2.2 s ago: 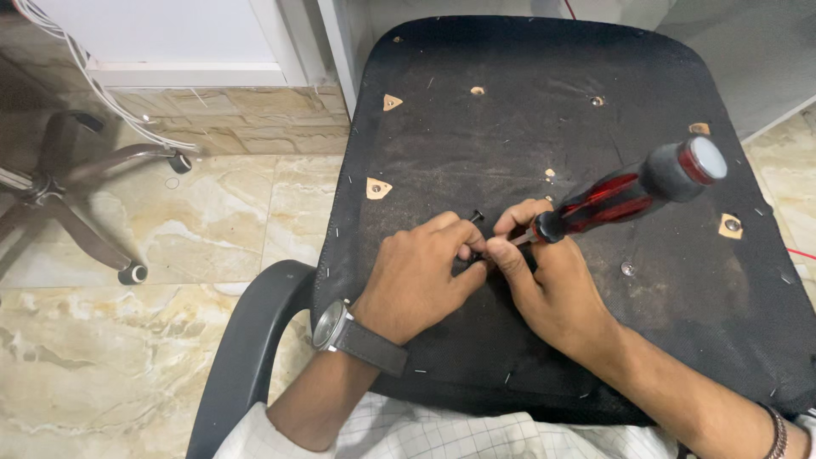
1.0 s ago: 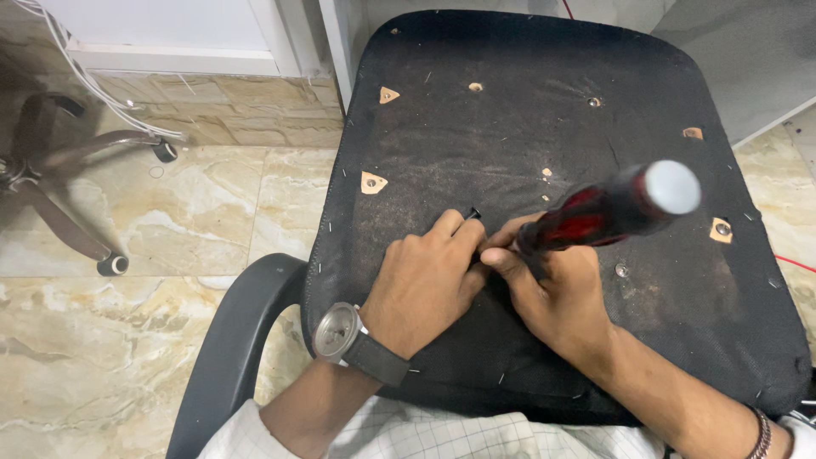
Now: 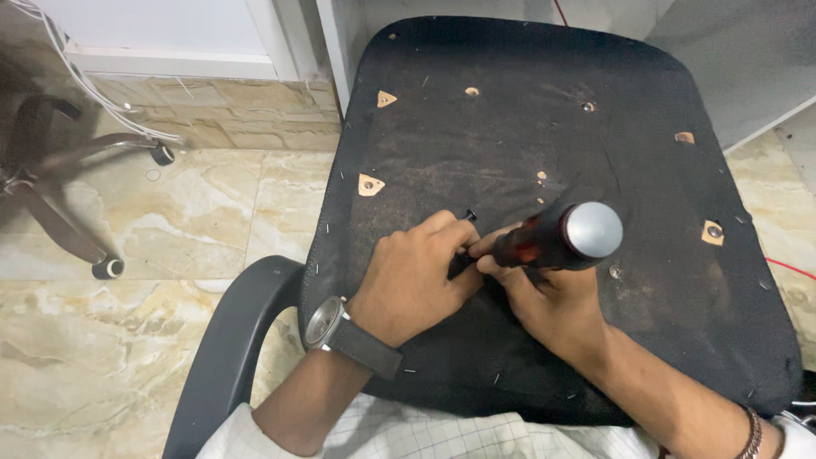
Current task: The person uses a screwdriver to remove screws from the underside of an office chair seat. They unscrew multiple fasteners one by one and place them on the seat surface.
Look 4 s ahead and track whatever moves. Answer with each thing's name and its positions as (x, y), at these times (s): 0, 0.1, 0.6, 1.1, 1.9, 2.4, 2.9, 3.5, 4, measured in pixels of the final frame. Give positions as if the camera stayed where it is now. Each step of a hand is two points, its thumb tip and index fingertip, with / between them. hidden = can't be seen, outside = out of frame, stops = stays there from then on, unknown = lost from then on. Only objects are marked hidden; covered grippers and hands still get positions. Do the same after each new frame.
red and black screwdriver: (535, 244) (532, 246) (526, 234) (541, 250) (527, 249) (561, 232) (563, 239) (541, 217) (511, 225)
right hand: (484, 262)/(482, 252) (483, 263)/(481, 253) (488, 259)/(486, 248) (482, 261)/(495, 245) (480, 265)/(481, 249) (475, 258)/(476, 253) (476, 262)/(485, 246) (475, 255)/(464, 248) (475, 262)/(478, 254)

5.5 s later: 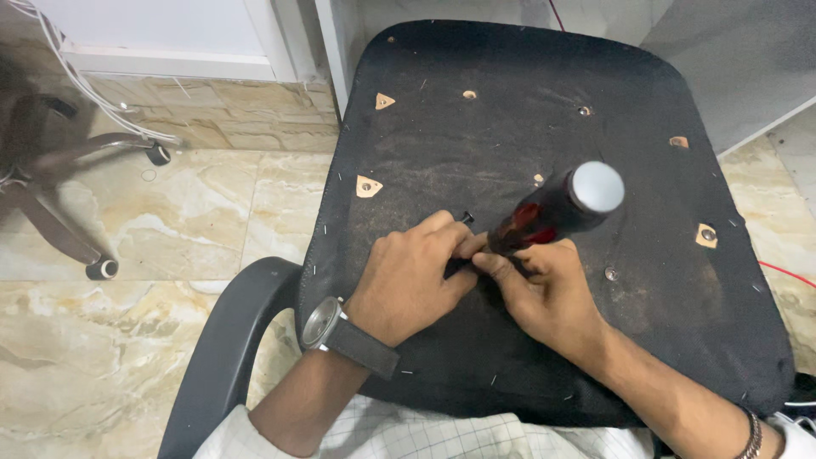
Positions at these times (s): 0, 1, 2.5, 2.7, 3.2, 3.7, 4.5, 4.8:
red and black screwdriver: (533, 223) (494, 234) (547, 203) (546, 197) (536, 252) (503, 245) (546, 144) (570, 179)
left hand: (473, 277)/(462, 253) (474, 276)/(468, 254) (476, 272)/(457, 255) (476, 273)/(459, 254) (479, 276)/(465, 248) (479, 280)/(467, 253) (479, 269)/(458, 248) (473, 257)/(460, 243)
right hand: (479, 259)/(467, 256) (468, 267)/(464, 264) (475, 255)/(469, 252) (479, 250)/(469, 245) (478, 270)/(481, 257) (471, 268)/(475, 263) (502, 229)/(508, 230) (494, 231)/(501, 222)

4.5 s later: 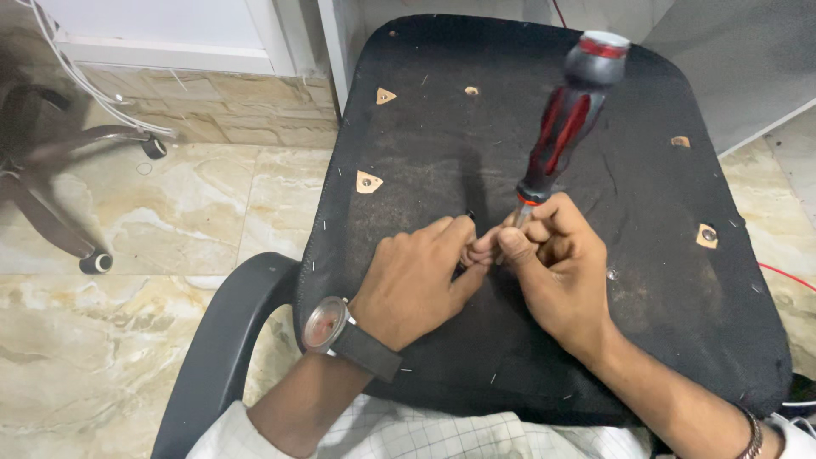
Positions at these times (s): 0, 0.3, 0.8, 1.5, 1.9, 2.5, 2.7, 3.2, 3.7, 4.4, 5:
red and black screwdriver: (555, 147) (578, 182) (674, 150) (630, 172) (586, 208) (569, 200) (565, 203) (593, 192) (608, 196) (702, 192) (549, 235)
black office chair seat: (539, 213) (539, 213) (539, 213) (539, 206) (540, 213) (528, 194) (518, 196) (518, 203) (516, 201) (517, 201) (513, 207)
black screw: hidden (458, 255) (453, 224) (445, 175) stops
left hand: (483, 271)/(463, 249) (478, 259)/(465, 244) (440, 221)/(438, 203) (417, 293)/(407, 292) (428, 300)/(418, 301) (394, 218)/(385, 215) (489, 310)/(484, 287) (587, 296)/(583, 268) (577, 251)/(575, 246) (589, 263)/(575, 251) (563, 297)/(544, 248)
right hand: (508, 231)/(514, 232) (500, 233)/(507, 223) (585, 210)/(593, 207) (653, 225)/(659, 230) (629, 247)/(645, 250) (592, 246)/(618, 247) (589, 247)/(614, 248) (612, 243)/(616, 255) (623, 252)/(622, 267) (659, 240)/(665, 283) (581, 271)/(593, 275)

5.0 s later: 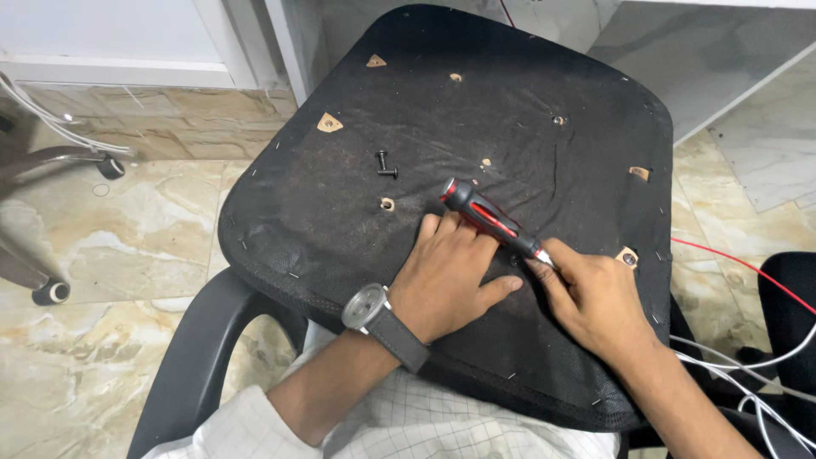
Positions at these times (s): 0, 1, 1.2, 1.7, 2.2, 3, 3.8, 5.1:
red and black screwdriver: (502, 229) (535, 196) (626, 182) (579, 146) (647, 180) (613, 171) (615, 161) (562, 146)
left hand: (516, 288)/(497, 242) (528, 267)/(523, 244) (527, 297)/(532, 259) (531, 264)/(518, 256) (527, 260)/(517, 253) (529, 258)/(514, 252) (535, 270)/(518, 254) (526, 265)/(518, 258)
right hand: (533, 262)/(545, 265) (551, 256)/(549, 261) (604, 228)/(589, 266) (541, 205)/(536, 232) (570, 210)/(560, 220) (554, 211)/(541, 229) (542, 220)/(544, 225) (532, 220)/(534, 228)

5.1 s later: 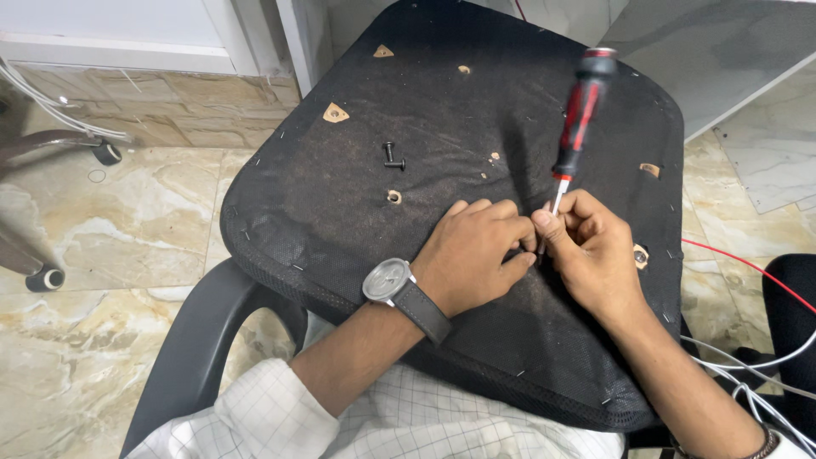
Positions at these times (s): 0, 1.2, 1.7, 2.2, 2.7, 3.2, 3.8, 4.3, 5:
red and black screwdriver: (574, 140) (587, 180) (634, 195) (633, 196) (612, 196) (635, 192) (612, 185) (628, 171) (601, 180)
right hand: (540, 215)/(541, 224) (542, 238)/(536, 233) (557, 241)/(546, 235) (555, 234)/(550, 235) (545, 239)/(551, 234) (545, 241)/(553, 241) (540, 244)/(542, 236) (581, 181)/(574, 185) (543, 205)/(573, 224)

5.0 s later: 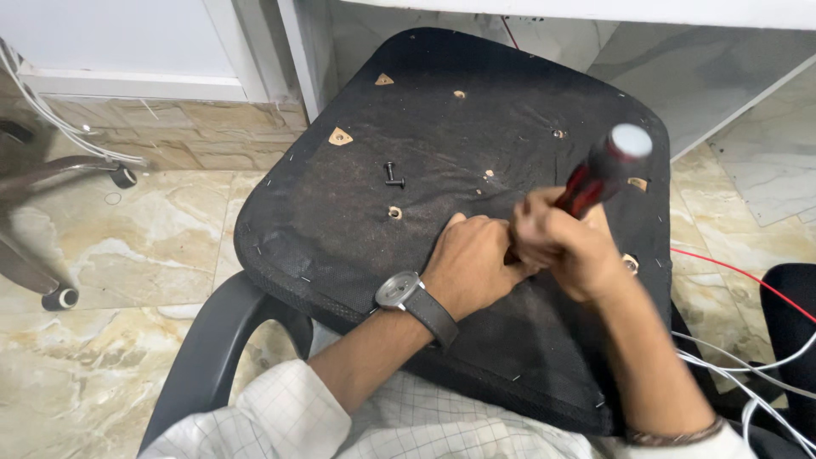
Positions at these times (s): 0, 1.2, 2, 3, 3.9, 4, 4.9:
red and black screwdriver: (583, 193) (572, 195) (607, 178) (583, 182) (597, 206) (600, 198) (607, 213)
left hand: (533, 267)/(515, 262) (516, 279)/(513, 250) (511, 291)/(511, 259) (530, 271)/(521, 253) (526, 265)/(518, 244) (522, 267)/(516, 245) (534, 277)/(513, 248)
right hand: (531, 217)/(560, 234) (522, 201)/(529, 218) (570, 215)/(589, 179) (543, 216)/(558, 200) (536, 246)/(543, 242) (540, 239)/(548, 237) (537, 252)/(547, 246)

